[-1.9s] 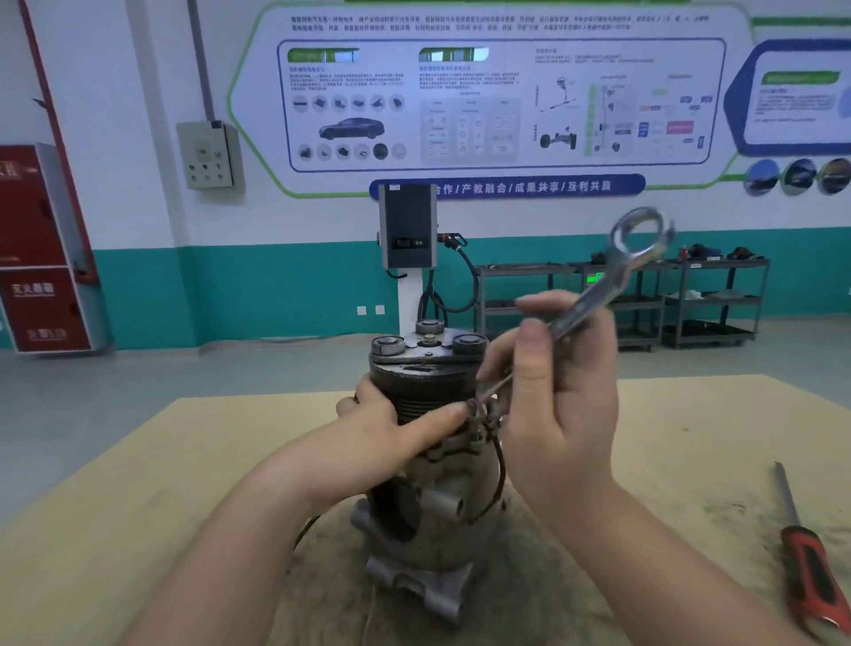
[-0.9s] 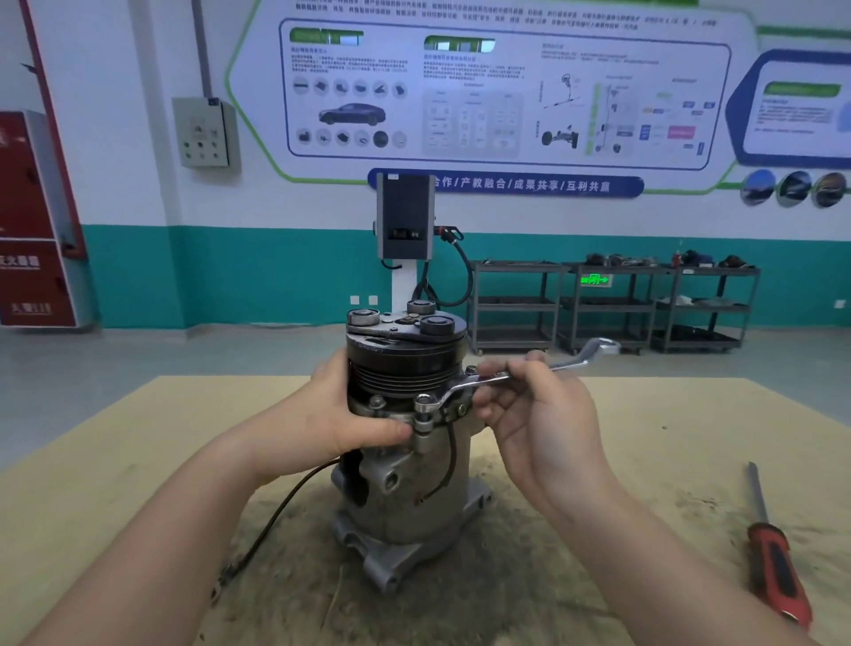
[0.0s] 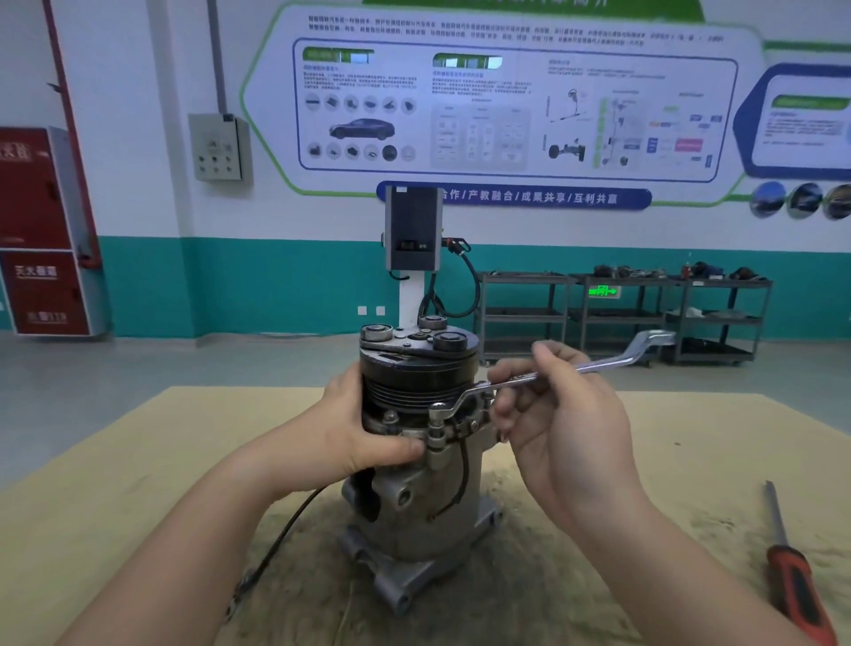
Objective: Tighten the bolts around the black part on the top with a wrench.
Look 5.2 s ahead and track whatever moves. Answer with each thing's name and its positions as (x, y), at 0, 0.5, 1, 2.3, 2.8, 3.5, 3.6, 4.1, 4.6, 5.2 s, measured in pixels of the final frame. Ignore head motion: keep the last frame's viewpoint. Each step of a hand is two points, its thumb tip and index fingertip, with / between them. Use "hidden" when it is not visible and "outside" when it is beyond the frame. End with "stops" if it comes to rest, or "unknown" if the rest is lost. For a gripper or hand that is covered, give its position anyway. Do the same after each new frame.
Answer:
silver offset ring wrench: (552, 374) (559, 399) (419, 458) (420, 500) (559, 386) (384, 514) (405, 490) (555, 381) (555, 452) (569, 376)
left hand: (430, 446)/(407, 358) (429, 448)/(405, 358) (425, 440)/(373, 349) (425, 456)/(382, 375) (421, 442)/(375, 367) (416, 469)/(375, 369) (426, 464)/(376, 370) (420, 449)/(374, 363) stops
right hand: (537, 345)/(538, 353) (531, 363)/(530, 370) (412, 425)/(396, 423) (409, 437)/(408, 425) (524, 374)/(532, 359) (366, 485)/(383, 457) (387, 457)/(392, 434) (521, 373)/(527, 352) (487, 410)/(464, 410) (520, 357)/(518, 334)

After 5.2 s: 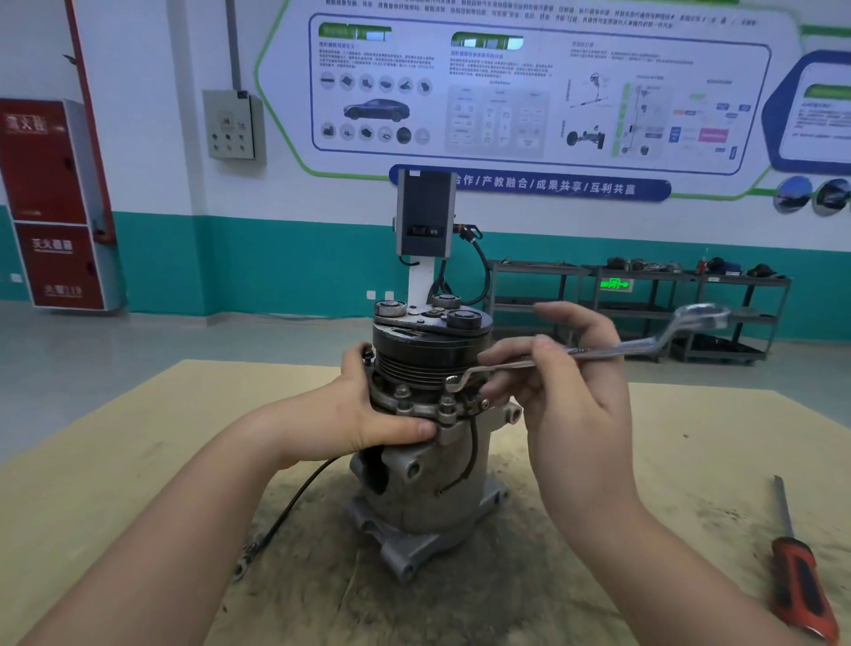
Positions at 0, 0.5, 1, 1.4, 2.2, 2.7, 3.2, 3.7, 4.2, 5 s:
silver offset ring wrench: (585, 356) (555, 381) (389, 509) (581, 363) (440, 469) (597, 404) (655, 411) (679, 524) (750, 475) (656, 428)
metal compressor with black pulley: (429, 437) (428, 436) (431, 423) (429, 436) (426, 434) (446, 448) (480, 476) (478, 482) (484, 479) (486, 483)
left hand: (432, 426)/(387, 340) (432, 423)/(387, 337) (430, 443)/(389, 345) (433, 427)/(390, 340) (424, 444)/(389, 345) (441, 445)/(424, 355) (462, 527)/(378, 376) (477, 496)/(416, 397) (451, 430)/(437, 430) (427, 426)/(445, 417)
right hand: (536, 335)/(535, 312) (537, 368)/(541, 359) (369, 470)/(392, 447) (517, 339)/(515, 324) (390, 419)/(393, 414) (580, 379)/(589, 331) (650, 386)/(651, 382) (634, 457)/(588, 453) (730, 413)/(638, 415) (694, 400)/(652, 411)

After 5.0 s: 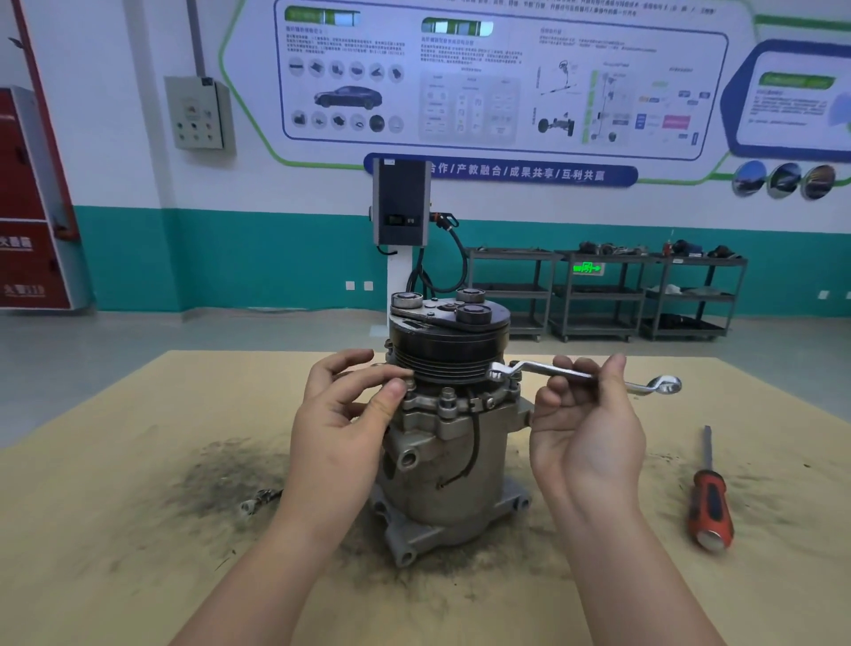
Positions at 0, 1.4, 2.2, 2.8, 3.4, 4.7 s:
silver offset ring wrench: (585, 377) (397, 461) (573, 369) (452, 459) (583, 374) (583, 384)
left hand: (400, 382)/(414, 374) (413, 380)/(405, 367) (401, 383)/(407, 374) (416, 398)/(401, 391) (408, 391)/(408, 390) (403, 390)/(411, 388)
right hand: (615, 353)/(580, 363) (391, 418)/(393, 403) (574, 345)/(553, 348) (405, 412)/(404, 393) (560, 350)/(522, 357) (576, 354)/(552, 362)

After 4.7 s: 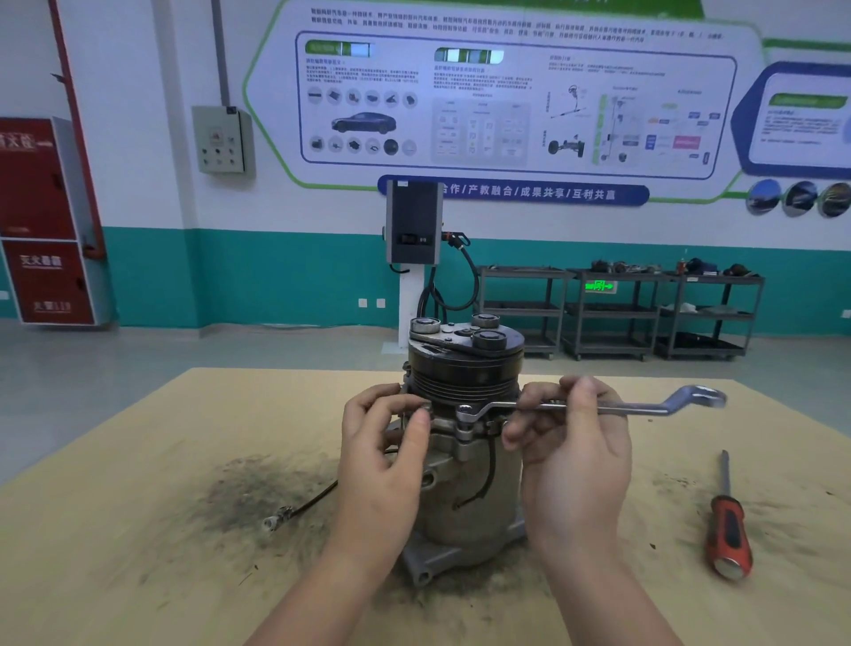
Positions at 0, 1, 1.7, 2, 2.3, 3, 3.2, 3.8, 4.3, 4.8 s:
silver offset ring wrench: (596, 408) (570, 402) (615, 412) (577, 399) (425, 512) (577, 400) (596, 458) (604, 450) (555, 437) (639, 421)
metal compressor with black pulley: (464, 446) (464, 445) (464, 445) (466, 444) (467, 440) (466, 445) (465, 443) (442, 437) (447, 434) (448, 445)
left hand: (422, 412)/(429, 409) (418, 411)/(427, 405) (419, 413)/(430, 411) (471, 463)/(402, 380) (448, 462)/(407, 389) (470, 454)/(429, 386) (471, 455)/(435, 390) (346, 398)/(356, 382) (465, 410)/(454, 394) (420, 405)/(426, 396)
right hand: (588, 379)/(566, 386) (579, 377)/(553, 385) (604, 376)/(566, 398) (581, 368)/(550, 386) (403, 456)/(414, 462) (573, 367)/(549, 386) (549, 401)/(511, 424) (581, 374)/(559, 390) (515, 386)/(485, 405) (657, 361)/(614, 370)

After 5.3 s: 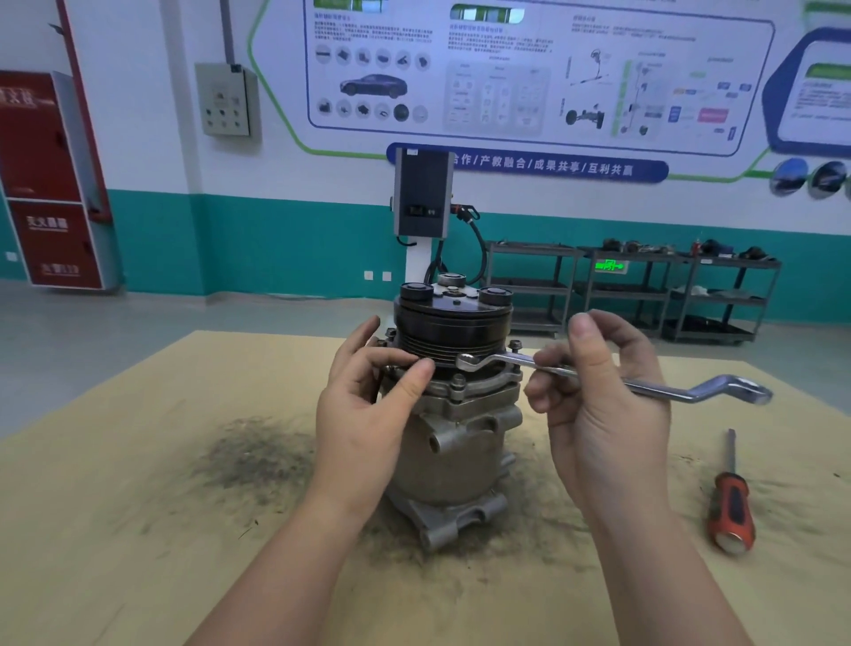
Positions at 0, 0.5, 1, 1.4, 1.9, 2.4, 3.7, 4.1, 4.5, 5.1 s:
silver offset ring wrench: (612, 382) (596, 381) (456, 446) (596, 360) (585, 417) (610, 380) (603, 383) (707, 415) (580, 364) (548, 381)
left hand: (428, 367)/(423, 365) (414, 358)/(426, 363) (418, 362)/(418, 358) (418, 367)/(426, 356) (422, 367)/(407, 362) (422, 371)/(420, 369) (423, 371)/(407, 359) (427, 376)/(398, 345) (442, 410)/(358, 314) (423, 431)/(348, 320)
right hand: (578, 324)/(585, 317) (560, 328)/(562, 322) (419, 410)/(425, 396) (591, 334)/(559, 343) (538, 368)/(505, 377) (581, 347)/(533, 361) (570, 344)/(555, 355) (675, 355)/(648, 343) (532, 342)/(526, 340) (528, 355)/(516, 419)

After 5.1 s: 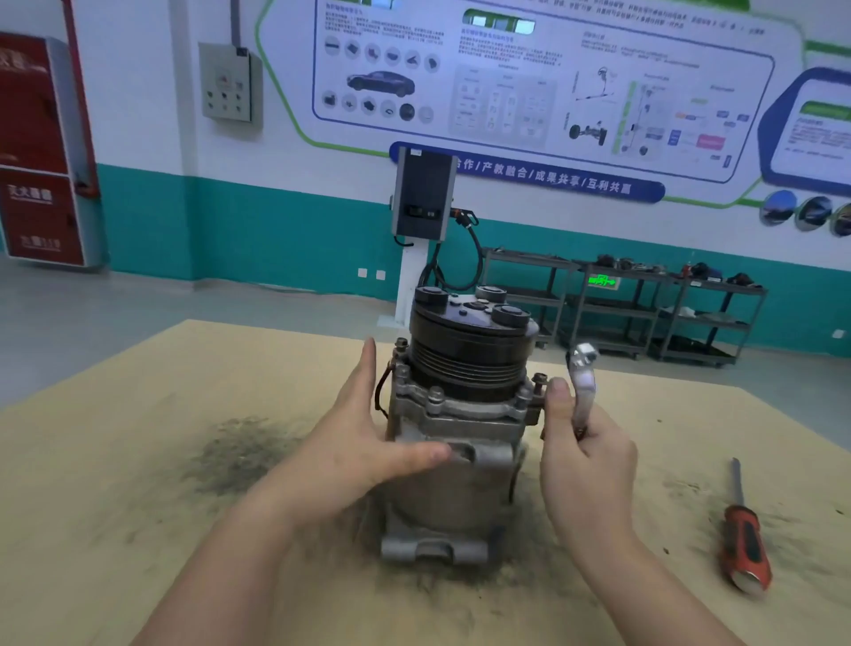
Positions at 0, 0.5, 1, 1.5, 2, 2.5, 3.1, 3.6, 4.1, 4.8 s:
silver offset ring wrench: (581, 406) (580, 428) (585, 430) (587, 421) (575, 430) (579, 433) (574, 426) (569, 430) (574, 423) (564, 422)
left hand: (452, 454)/(365, 324) (495, 397)/(451, 397) (496, 405)/(458, 408) (477, 398)/(464, 404) (479, 399)/(456, 391) (480, 404)/(457, 400) (481, 402)/(462, 393) (470, 397)/(460, 408) (489, 400)/(450, 397) (469, 400)/(443, 385)
right hand: (562, 377)/(543, 443) (507, 397)/(496, 397) (511, 401)/(500, 396) (493, 399)/(512, 401) (504, 395)/(510, 397) (502, 397)/(508, 401) (493, 396)/(509, 401) (489, 396)/(500, 410) (487, 388)/(506, 407) (489, 391)/(507, 414)

